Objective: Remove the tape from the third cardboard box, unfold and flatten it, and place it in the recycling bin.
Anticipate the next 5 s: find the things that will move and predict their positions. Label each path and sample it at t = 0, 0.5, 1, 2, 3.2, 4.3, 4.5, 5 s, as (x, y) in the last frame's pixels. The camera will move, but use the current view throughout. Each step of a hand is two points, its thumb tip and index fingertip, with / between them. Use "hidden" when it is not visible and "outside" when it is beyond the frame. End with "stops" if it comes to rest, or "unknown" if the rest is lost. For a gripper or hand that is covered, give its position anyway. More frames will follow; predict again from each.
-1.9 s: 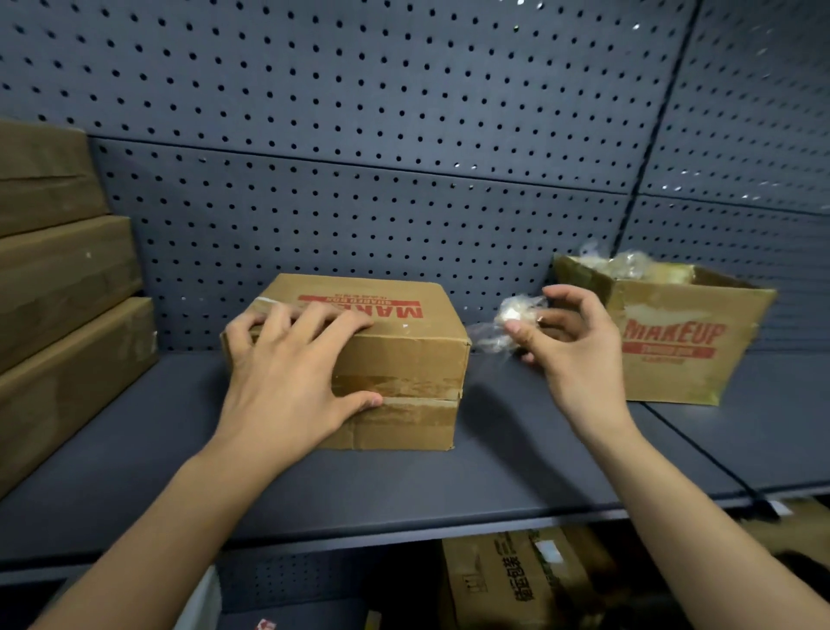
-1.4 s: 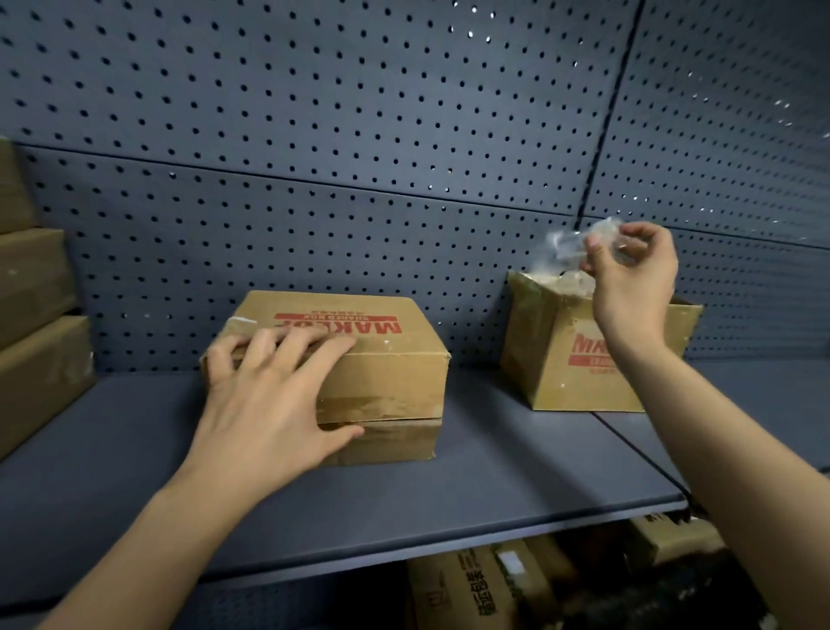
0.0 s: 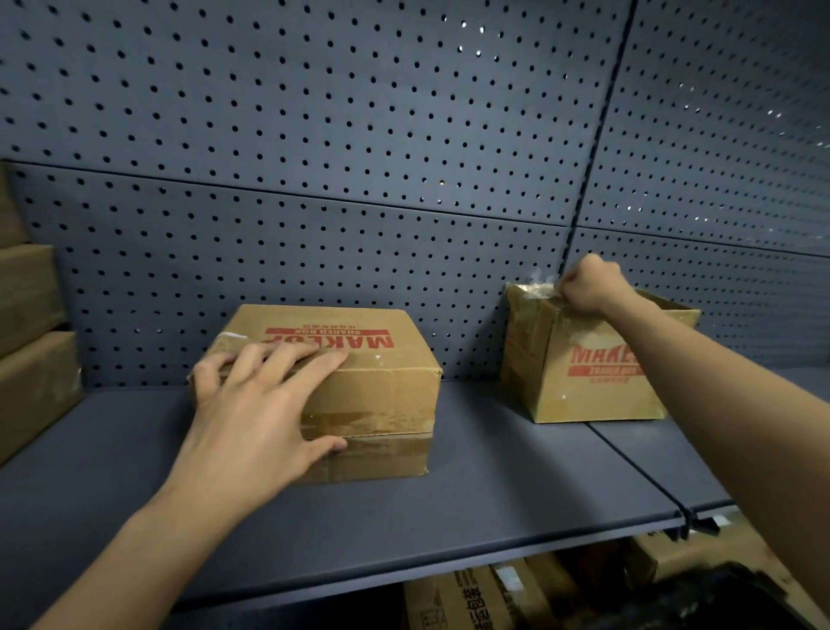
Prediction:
small cardboard box with red MAKEUP print: (331, 387) (331, 387) (330, 396) (317, 403) (310, 398) (313, 397) (308, 400) (303, 407)
left hand: (341, 459)/(334, 359) (321, 462)/(332, 344) (296, 448)/(312, 360) (240, 350)/(219, 313) (313, 443)/(161, 348) (190, 468)/(205, 432) (191, 464)/(190, 373) (250, 397)/(250, 372)
right hand: (564, 281)/(565, 288) (522, 268)/(518, 269) (377, 445)/(353, 346) (403, 347)/(407, 362) (365, 366)/(396, 347) (445, 398)/(416, 363) (451, 391)/(418, 364) (430, 367)/(400, 357)

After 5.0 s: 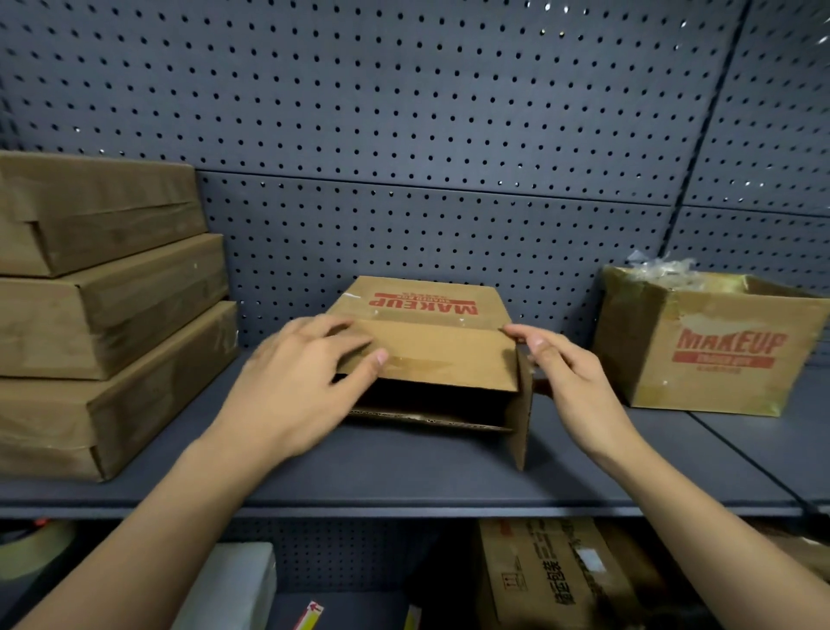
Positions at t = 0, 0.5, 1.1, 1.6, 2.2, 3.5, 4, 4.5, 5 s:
small cardboard box with red MAKEUP print: (421, 361) (383, 366) (412, 379) (368, 385) (366, 393) (388, 395) (385, 388) (396, 401) (413, 386)
left hand: (388, 345)/(377, 332) (449, 349)/(424, 320) (397, 362)/(416, 327) (442, 360)/(399, 319) (439, 402)/(393, 343) (374, 399)/(338, 330) (381, 413)/(284, 293) (327, 452)/(294, 303) (325, 375)/(320, 329)
right hand: (530, 335)/(501, 325) (513, 336)/(508, 315) (514, 355)/(511, 331) (467, 425)/(449, 400) (465, 435)/(477, 408) (495, 343)/(490, 341) (468, 379)/(547, 296) (428, 395)/(552, 314) (542, 431)/(514, 345)

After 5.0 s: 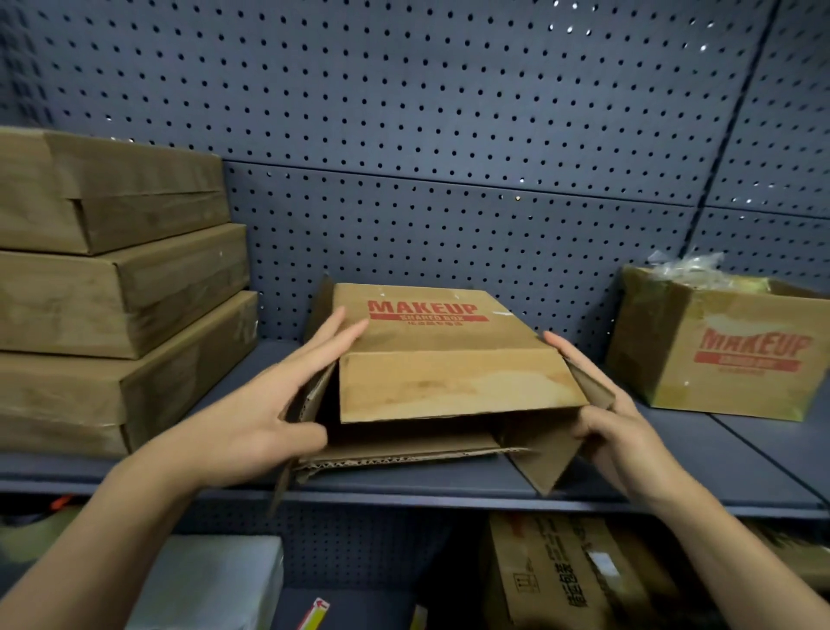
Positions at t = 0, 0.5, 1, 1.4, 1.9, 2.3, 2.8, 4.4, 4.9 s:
small cardboard box with red MAKEUP print: (434, 377) (451, 409) (429, 428) (419, 426) (419, 424) (445, 413) (712, 471) outside outside
left hand: (345, 365)/(340, 320) (386, 479)/(439, 401) (412, 439)/(414, 395) (403, 418)/(404, 383) (400, 407)/(379, 371) (411, 402)/(348, 342) (617, 440)/(531, 337) outside outside
right hand: (568, 423)/(540, 337) (619, 403)/(571, 398) (458, 384)/(457, 352) (452, 398)/(450, 372) (500, 382)/(517, 387) (520, 374)/(539, 356) (781, 438)/(819, 388) unknown

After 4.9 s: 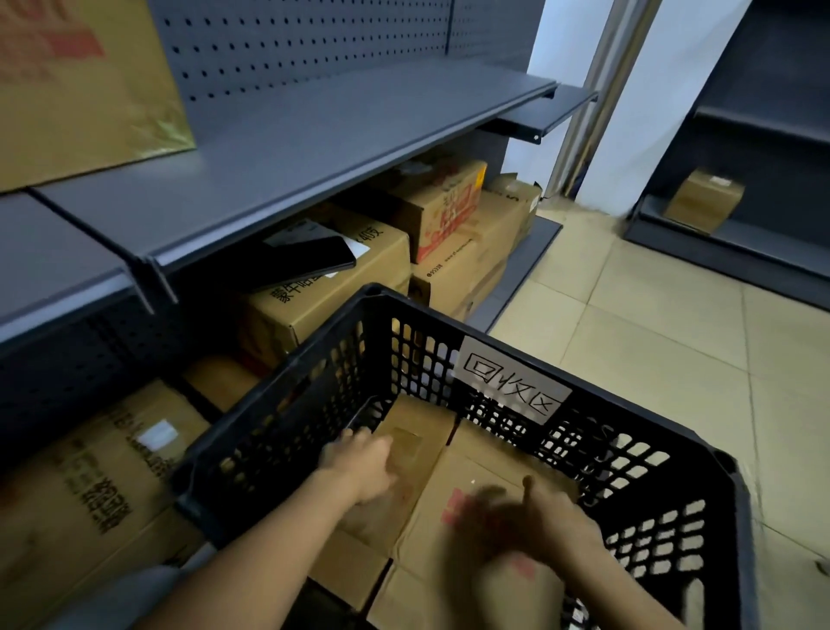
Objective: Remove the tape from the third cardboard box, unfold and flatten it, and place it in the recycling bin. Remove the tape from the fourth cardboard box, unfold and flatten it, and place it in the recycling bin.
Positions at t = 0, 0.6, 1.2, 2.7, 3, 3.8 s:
small cardboard box with red MAKEUP print: (441, 520) outside hidden hidden hidden hidden
right hand: (501, 502)/(514, 485) outside unknown

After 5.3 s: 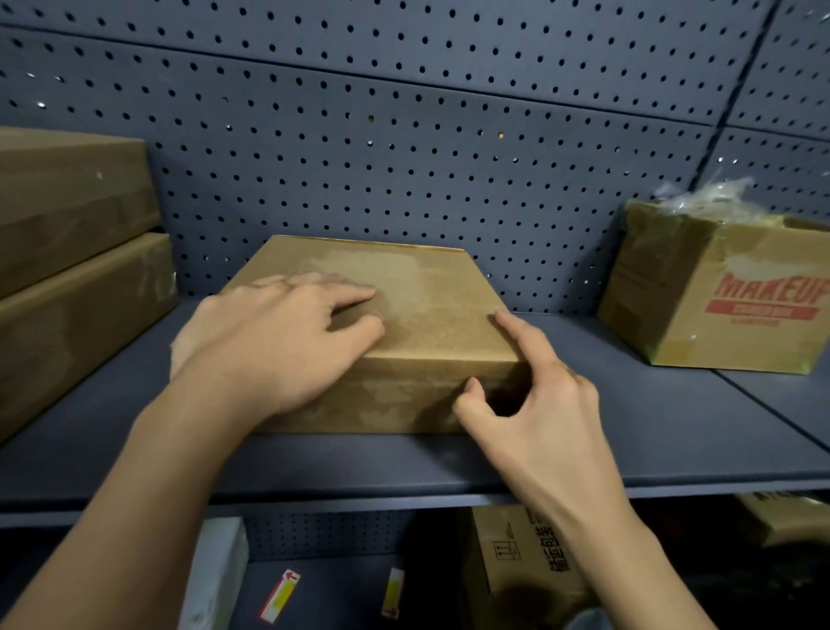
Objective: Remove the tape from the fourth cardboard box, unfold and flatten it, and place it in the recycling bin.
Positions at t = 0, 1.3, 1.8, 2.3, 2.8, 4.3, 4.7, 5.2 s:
plain flat cardboard box: (370, 331) (379, 335) (380, 334) (378, 336) (376, 339) (316, 350) (305, 351) (300, 356)
strip of clear packing tape: hidden hidden hidden (499, 410) (505, 400) (500, 431) (507, 359) (481, 373)
left hand: (386, 298)/(384, 267) (386, 299)/(383, 268) (386, 292)/(382, 268) (389, 300)/(388, 270) (387, 300)/(387, 264) (490, 342)/(410, 276) (466, 354)/(413, 276) (432, 376)/(407, 280)
right hand: (467, 386)/(488, 301) (450, 398)/(532, 365) (474, 391)/(475, 409) (496, 408)/(512, 429) (495, 418)/(514, 416) (509, 413)/(484, 412) (559, 342)/(525, 337) (448, 402)/(471, 355)

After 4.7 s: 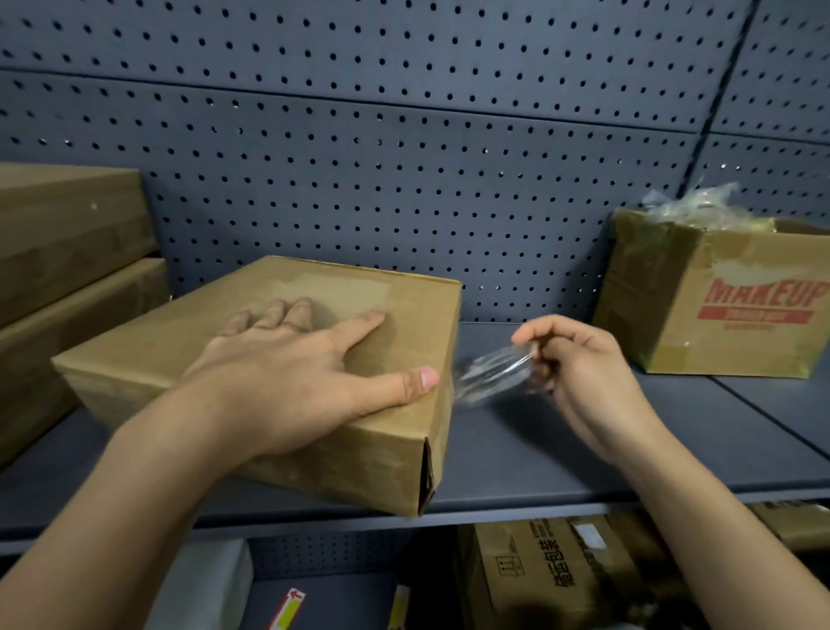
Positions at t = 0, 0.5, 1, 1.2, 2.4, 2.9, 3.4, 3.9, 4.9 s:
plain flat cardboard box: (285, 374) (278, 381) (283, 389) (291, 394) (320, 399) (320, 409) (322, 397) (320, 390) (283, 397)
strip of clear packing tape: (495, 373) (463, 390) (472, 395) (502, 371) (548, 357) (556, 384) (545, 397) (550, 380) hidden
left hand: (439, 374)/(396, 294) (401, 399)/(387, 300) (372, 419)/(378, 308) (356, 432)/(375, 312) (320, 440)/(368, 322) (431, 465)/(350, 359) (305, 504)/(365, 337) (376, 318)/(359, 353) (368, 435)/(392, 338)
right hand: (548, 354)/(512, 350) (428, 420)/(455, 371) (474, 374)/(522, 391) (530, 356)/(535, 365) (562, 335)/(552, 325) (532, 342)/(494, 327) (500, 440)/(479, 384) (534, 374)/(506, 349) (508, 345)/(529, 379)

